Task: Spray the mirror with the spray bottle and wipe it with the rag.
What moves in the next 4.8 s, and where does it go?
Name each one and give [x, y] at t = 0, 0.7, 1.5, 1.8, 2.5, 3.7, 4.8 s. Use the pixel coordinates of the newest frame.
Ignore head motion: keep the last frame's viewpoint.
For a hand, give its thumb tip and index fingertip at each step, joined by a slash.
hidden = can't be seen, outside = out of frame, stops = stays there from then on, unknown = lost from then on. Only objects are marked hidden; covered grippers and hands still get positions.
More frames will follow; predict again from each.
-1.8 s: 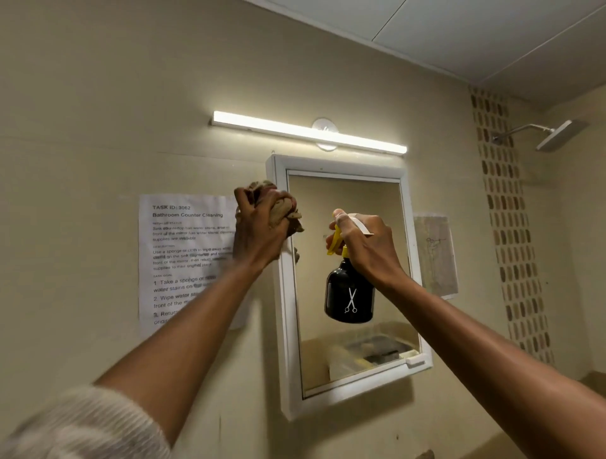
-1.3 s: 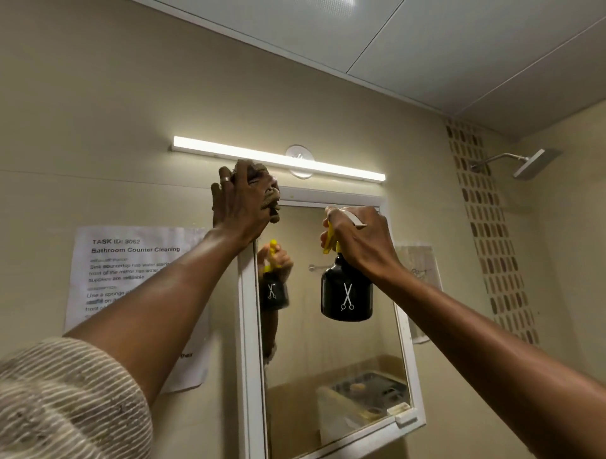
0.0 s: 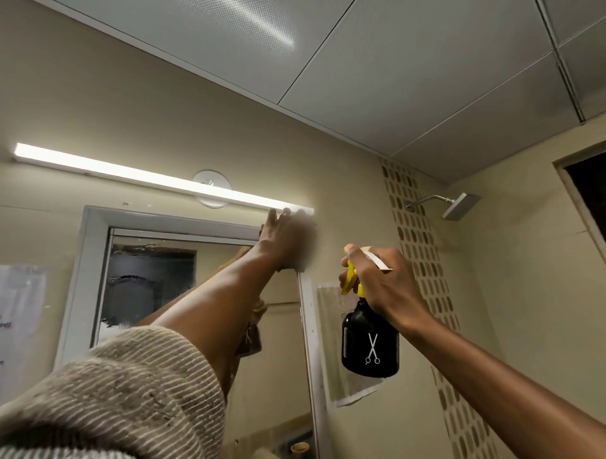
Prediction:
black spray bottle with yellow trigger: [368, 331] [237, 367] [190, 408] [186, 445] [309, 367] outside [404, 408]
brown rag: [297, 240] [150, 226] [57, 365] outside [182, 351] [306, 266] [326, 377]
left hand: [303, 251]/[308, 241] [161, 244]/[178, 232] [89, 374]/[82, 335] outside [215, 346]/[198, 305] [308, 289]/[312, 274] [335, 415]/[335, 384]
right hand: [352, 245]/[345, 274] [227, 259]/[219, 285] [190, 265]/[172, 305] [190, 285]/[169, 325] [316, 263]/[299, 301] [373, 376]/[377, 401] [377, 320]/[370, 347]

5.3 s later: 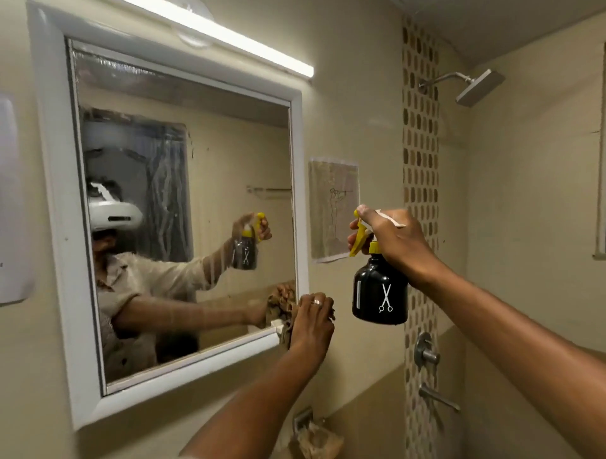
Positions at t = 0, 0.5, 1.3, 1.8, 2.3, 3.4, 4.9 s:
black spray bottle with yellow trigger: [380, 281] [386, 300] outside outside outside outside [408, 412]
brown rag: [295, 320] [298, 317] [102, 452] [48, 451] [263, 360] [77, 409] [301, 332]
left hand: [316, 334]/[322, 315] [296, 344]/[310, 339] outside/[118, 440] outside/[79, 431] [238, 401]/[270, 382] outside/[91, 420] [322, 335]/[326, 322]
right hand: [361, 206]/[353, 232] [369, 218]/[358, 245] [184, 404]/[180, 450] [200, 417]/outside [318, 387]/[314, 429] [189, 399]/[177, 439] [402, 327]/[390, 357]

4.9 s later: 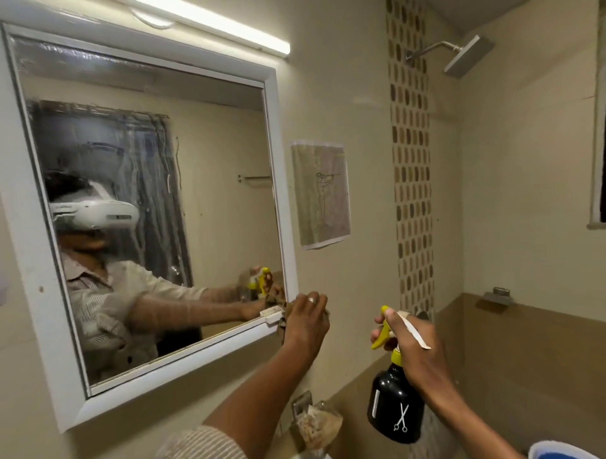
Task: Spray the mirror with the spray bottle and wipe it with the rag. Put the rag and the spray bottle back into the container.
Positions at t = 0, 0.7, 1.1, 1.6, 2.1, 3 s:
black spray bottle with yellow trigger: [396, 393] [208, 422] outside hidden outside outside
brown rag: [292, 320] outside outside hidden outside outside
left hand: [313, 321]/[317, 308] outside outside unknown
right hand: [389, 310]/[377, 340] [199, 327]/[186, 366] outside outside outside outside

